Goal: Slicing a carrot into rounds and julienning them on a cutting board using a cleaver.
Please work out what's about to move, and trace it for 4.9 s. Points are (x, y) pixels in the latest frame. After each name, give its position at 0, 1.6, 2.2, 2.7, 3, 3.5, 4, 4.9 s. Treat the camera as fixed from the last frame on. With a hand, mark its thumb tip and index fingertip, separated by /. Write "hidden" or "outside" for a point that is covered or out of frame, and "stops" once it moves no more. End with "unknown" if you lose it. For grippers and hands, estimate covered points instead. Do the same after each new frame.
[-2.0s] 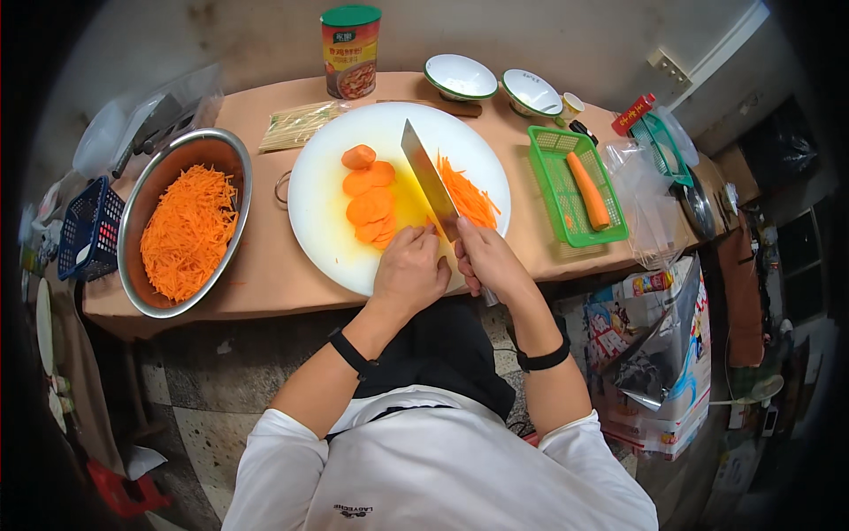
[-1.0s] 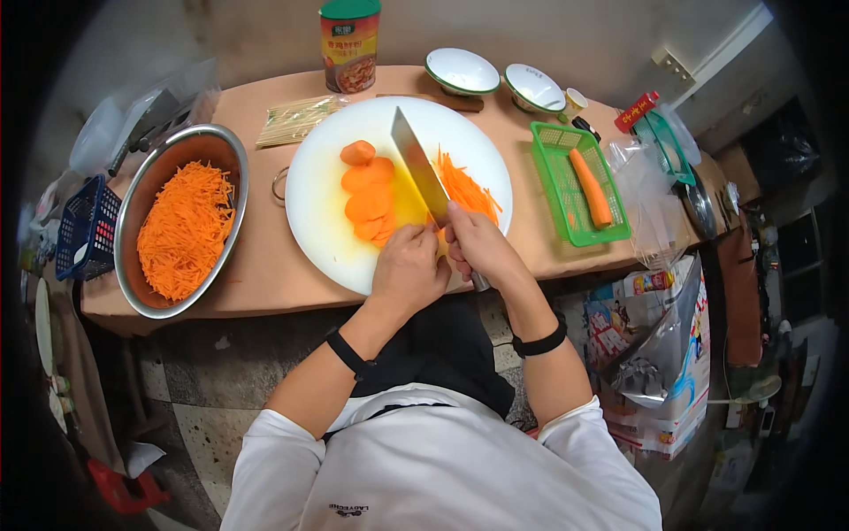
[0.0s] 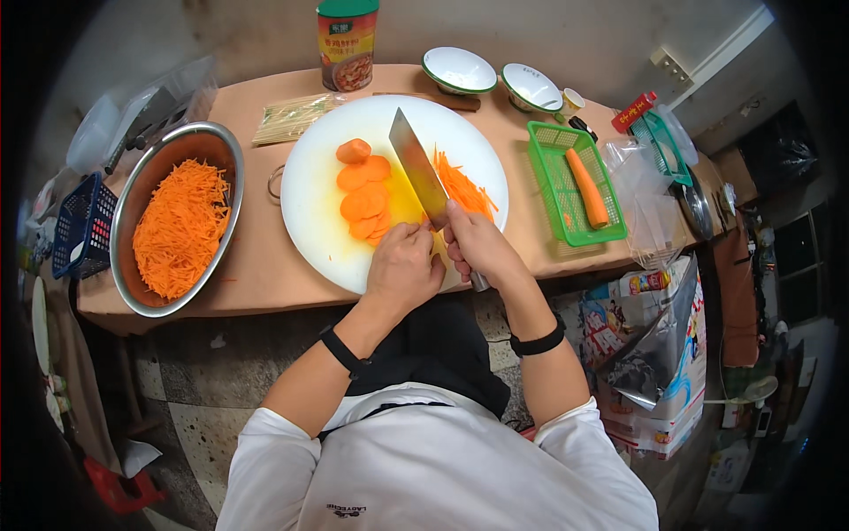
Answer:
steel cleaver: (421, 173) (431, 178) (424, 188) (427, 178) (425, 185) (426, 192) (420, 181) (427, 186)
right hand: (449, 205)/(450, 245) (460, 213)/(458, 252) (452, 224)/(456, 266) (461, 213)/(457, 253) (458, 222)/(456, 264) (459, 226)/(459, 269) (450, 209)/(451, 250) (455, 225)/(449, 265)

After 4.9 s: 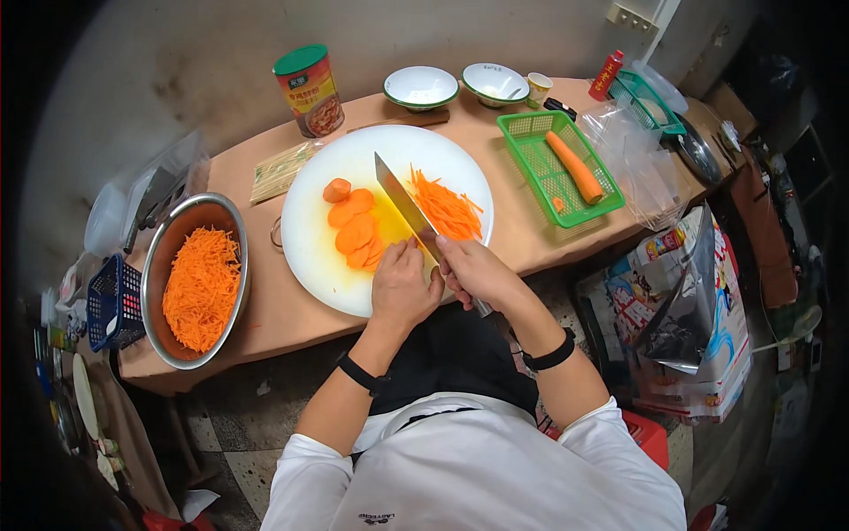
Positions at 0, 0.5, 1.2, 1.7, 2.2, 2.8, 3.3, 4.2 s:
steel cleaver: (406, 206) (406, 210) (405, 195) (403, 208) (395, 198) (404, 204) (401, 200) (401, 224)
left hand: (433, 268)/(418, 244) (438, 269)/(418, 249) (436, 269)/(419, 249) (436, 267)/(418, 248) (436, 274)/(422, 246) (440, 271)/(419, 249) (436, 270)/(421, 243) (398, 265)/(396, 252)
right hand: (440, 235)/(444, 274) (440, 243)/(442, 288) (436, 225)/(439, 263) (438, 237)/(441, 281) (422, 228)/(431, 265) (436, 236)/(439, 275) (428, 232)/(434, 271) (440, 272)/(463, 268)

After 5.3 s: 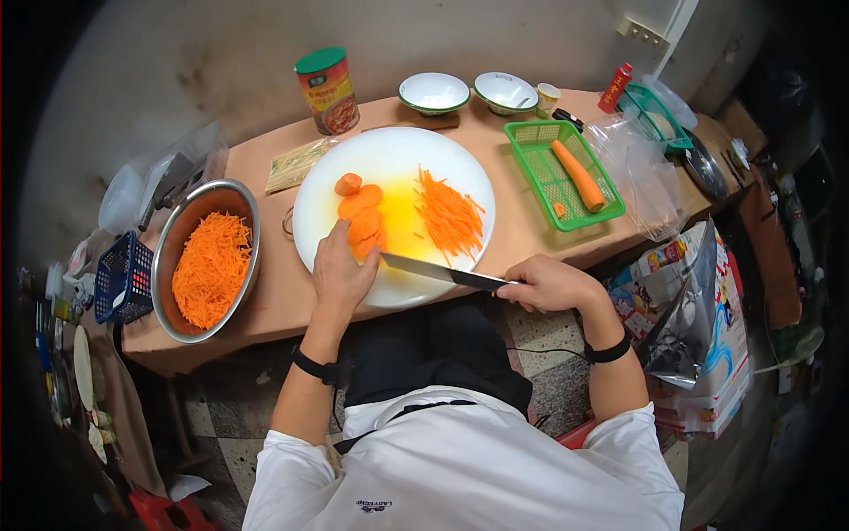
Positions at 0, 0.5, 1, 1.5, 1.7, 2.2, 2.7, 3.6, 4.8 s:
steel cleaver: (440, 273) (447, 215) (430, 215) (438, 205) (434, 216) (418, 224) (420, 232) (411, 211) (417, 212)
pile of julienned carrot strips: (450, 216) (450, 199) stops
small stack of carrot rounds: (365, 228) (363, 226) (348, 233) (414, 239) stops
left hand: (369, 249)/(345, 219) (367, 246)/(350, 221) (349, 239)/(344, 225) (411, 247)/(417, 237) (417, 260)/(420, 249) (431, 260)/(426, 241) stops
right hand: (499, 294)/(516, 301) (496, 238)/(512, 250) (471, 248)/(490, 260) (467, 249)/(479, 275) (465, 260)/(478, 281) (453, 271)/(467, 282) (453, 283)/(470, 292) (438, 255)/(454, 274) (445, 255)/(458, 279)

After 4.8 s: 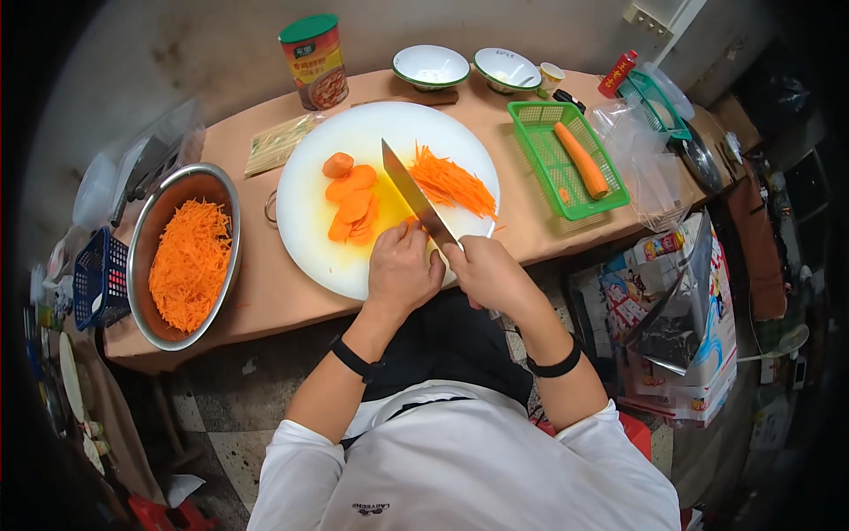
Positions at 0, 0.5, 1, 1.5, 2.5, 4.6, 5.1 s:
steel cleaver: (417, 196) (414, 181) (418, 206) (423, 207) (413, 199) (419, 173) (423, 210)
right hand: (449, 245)/(461, 270) (440, 228)/(454, 258) (445, 256)/(461, 276) (451, 262)/(466, 280) (449, 244)/(464, 258) (441, 222)/(455, 243) (455, 263)/(475, 283)

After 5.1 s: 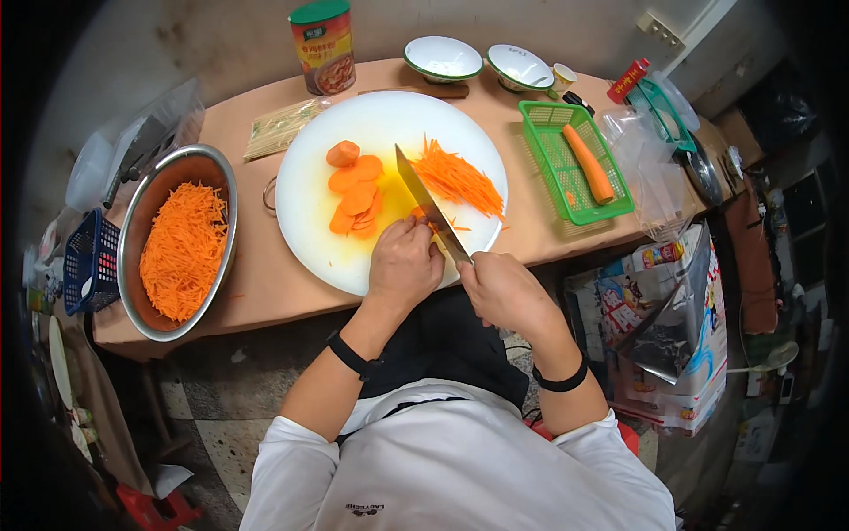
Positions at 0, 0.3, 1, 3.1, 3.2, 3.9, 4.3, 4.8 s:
steel cleaver: (430, 206) (424, 194) (428, 204) (423, 172) (426, 172) (415, 170) (423, 190) (427, 191)
right hand: (460, 263)/(478, 284) (457, 250)/(473, 273) (461, 257)/(477, 275) (445, 222)/(454, 248) (448, 224)/(457, 250) (440, 222)/(453, 244) (454, 241)/(468, 260) (450, 248)/(460, 269)

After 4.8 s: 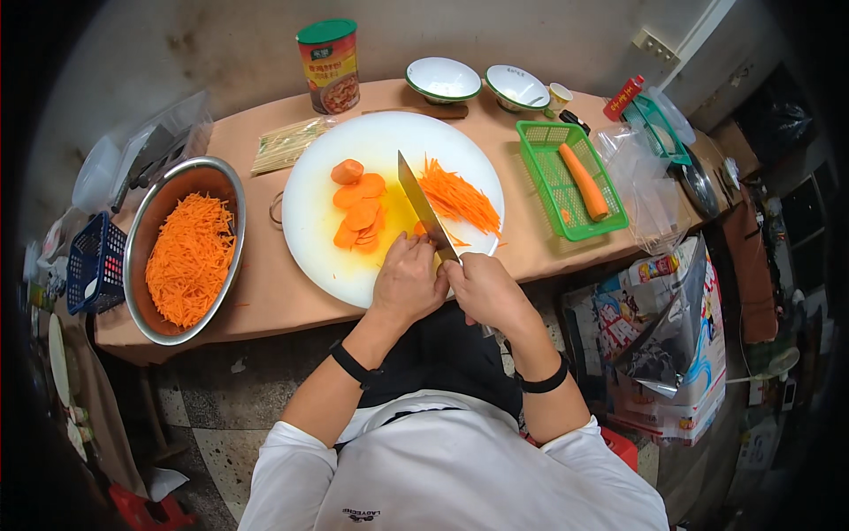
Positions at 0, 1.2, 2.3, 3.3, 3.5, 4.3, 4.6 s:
steel cleaver: (426, 208) (420, 215) (414, 200) (416, 188) (417, 207) (420, 205) (419, 217)
right hand: (448, 263)/(457, 283) (451, 269)/(466, 287) (438, 252)/(450, 274) (437, 238)/(448, 260) (447, 259)/(457, 284) (447, 254)/(456, 283) (444, 275)/(457, 298)

